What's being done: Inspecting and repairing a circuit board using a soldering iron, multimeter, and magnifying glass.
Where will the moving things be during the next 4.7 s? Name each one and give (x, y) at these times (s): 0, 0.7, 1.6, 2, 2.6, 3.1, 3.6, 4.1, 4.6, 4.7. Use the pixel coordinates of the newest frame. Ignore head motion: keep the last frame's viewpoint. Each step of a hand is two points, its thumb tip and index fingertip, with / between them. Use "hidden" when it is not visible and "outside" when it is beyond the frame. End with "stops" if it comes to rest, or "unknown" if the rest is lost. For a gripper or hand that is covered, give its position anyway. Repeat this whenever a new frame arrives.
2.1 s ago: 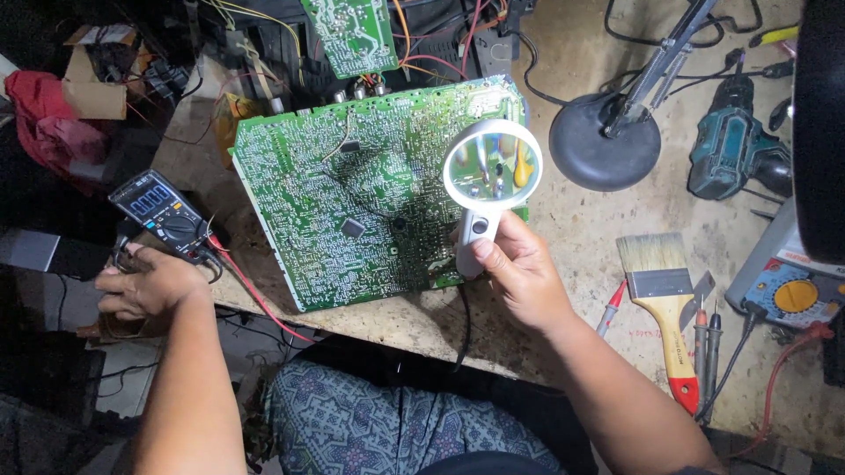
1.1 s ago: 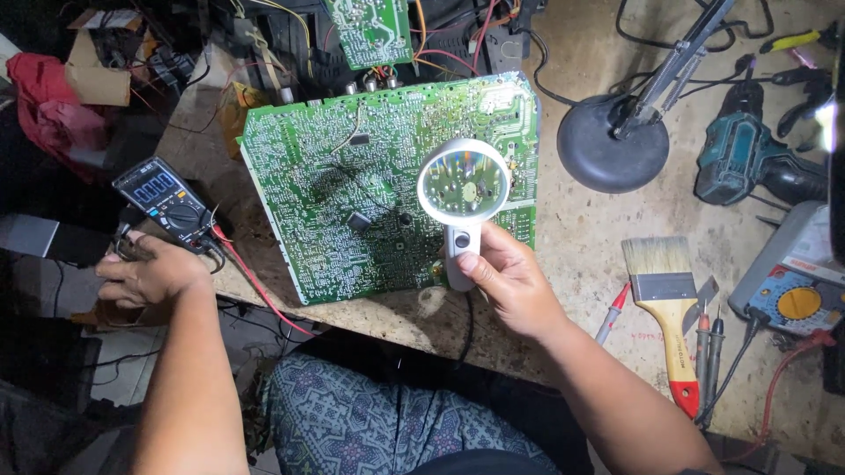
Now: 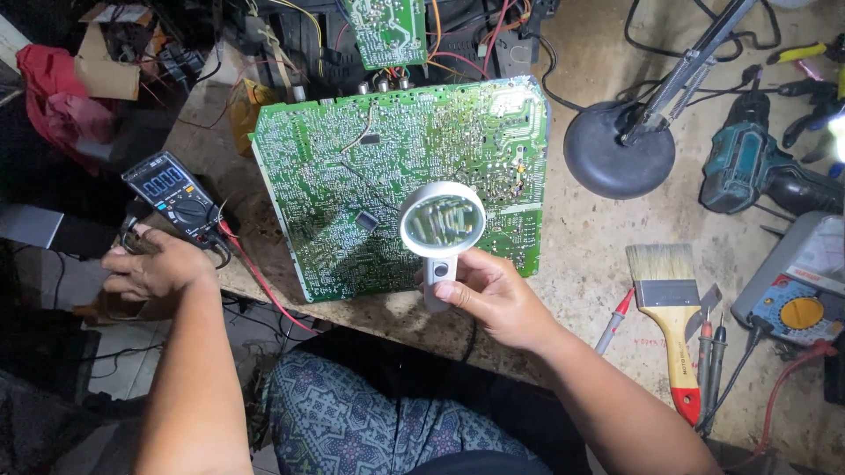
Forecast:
white magnifying glass: (442, 236) (407, 266) (424, 252) (442, 239) (447, 238) stops
right hand: (437, 290)/(425, 277) (416, 322)/(397, 291) (423, 305)/(409, 279) (430, 294)/(420, 268) (431, 292)/(423, 268) (430, 292)/(422, 269) (432, 290)/(425, 268) stops

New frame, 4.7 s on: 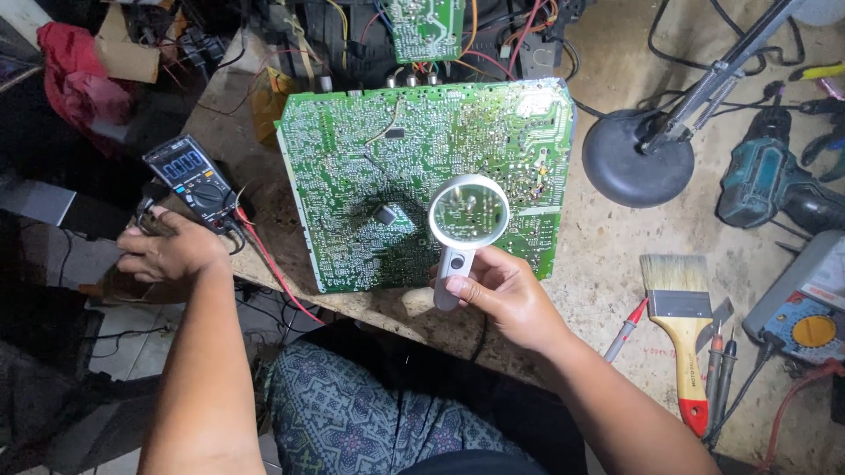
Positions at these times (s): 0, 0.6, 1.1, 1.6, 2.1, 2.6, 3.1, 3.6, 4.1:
white magnifying glass: (465, 230) (402, 255) (371, 204) (423, 220) (443, 223) (471, 76) (468, 88) (456, 93) (492, 76)
right hand: (450, 285)/(442, 260) (404, 304)/(394, 277) (366, 260)/(362, 231) (451, 262)/(443, 218) (472, 257)/(499, 226) (482, 119)/(508, 54) (473, 132)/(508, 73) (465, 132)/(496, 71) (497, 124)/(536, 66)

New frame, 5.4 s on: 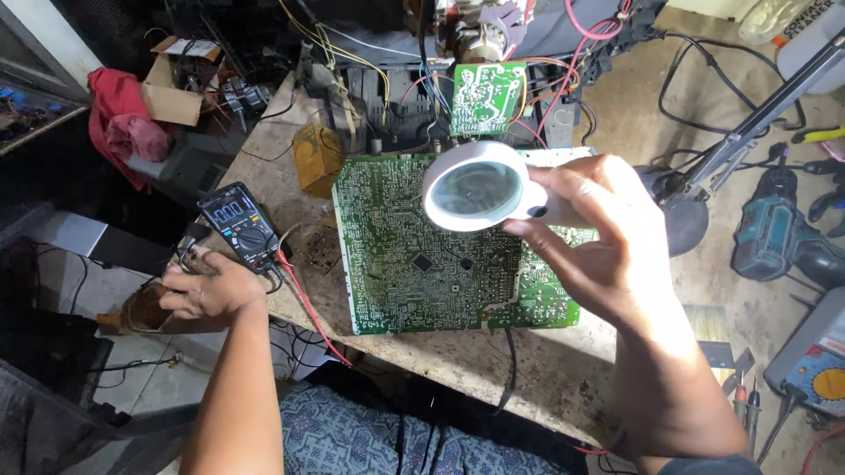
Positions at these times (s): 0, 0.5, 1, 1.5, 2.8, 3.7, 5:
white magnifying glass: (495, 190) (481, 247) (540, 237) (580, 234) (605, 250) (578, 278) (636, 359)
right hand: (511, 228)/(531, 175) (503, 278)/(508, 224) (563, 269)/(560, 218) (619, 269)/(611, 216) (633, 277)/(621, 237) (612, 299)/(597, 262) (632, 389)/(651, 369)

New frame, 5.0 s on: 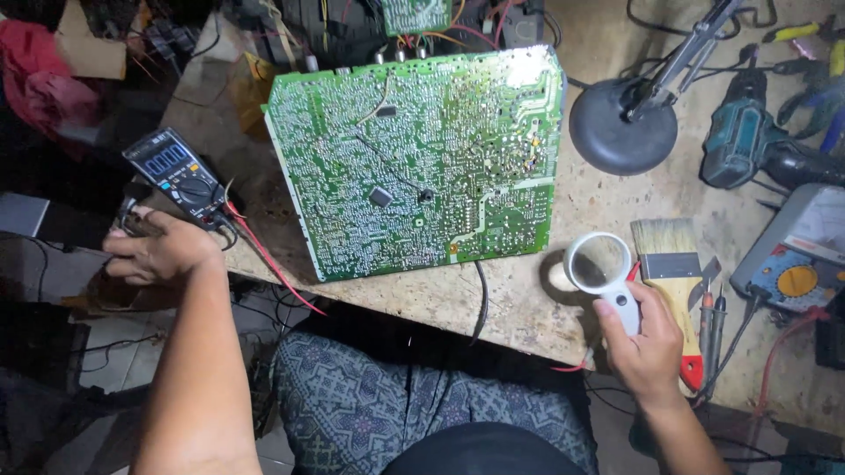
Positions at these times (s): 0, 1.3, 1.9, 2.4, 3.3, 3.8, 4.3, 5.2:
white magnifying glass: (606, 277) (593, 270) (488, 221) (487, 228) (501, 220) (523, 213) (534, 213) (549, 211)
right hand: (602, 306)/(620, 285) (585, 297)/(607, 276) (488, 250)/(508, 222) (485, 256)/(510, 225) (500, 249)/(523, 220) (518, 241)/(542, 220) (527, 241)/(551, 220) (538, 241)/(565, 218)

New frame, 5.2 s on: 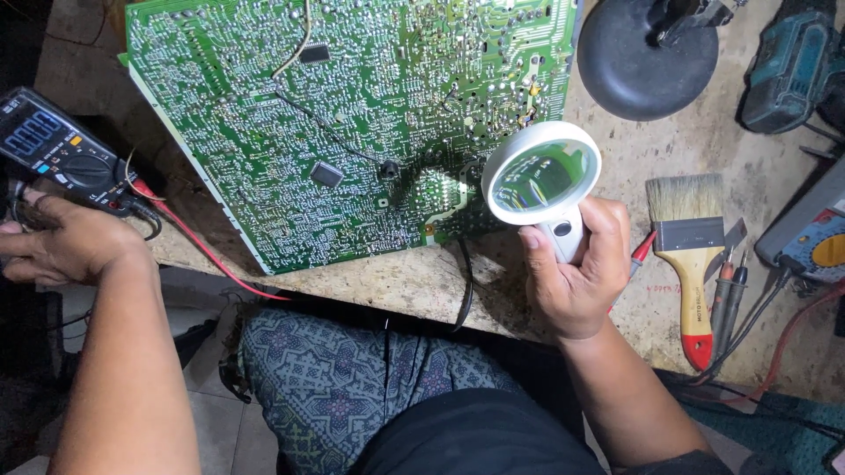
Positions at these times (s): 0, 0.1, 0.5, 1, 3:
white magnifying glass: (547, 190) (548, 190) (545, 188) (545, 190) (422, 277)
right hand: (531, 232)/(567, 198) (532, 232)/(567, 197) (530, 231)/(566, 197) (531, 231)/(565, 198) (427, 307)/(451, 281)

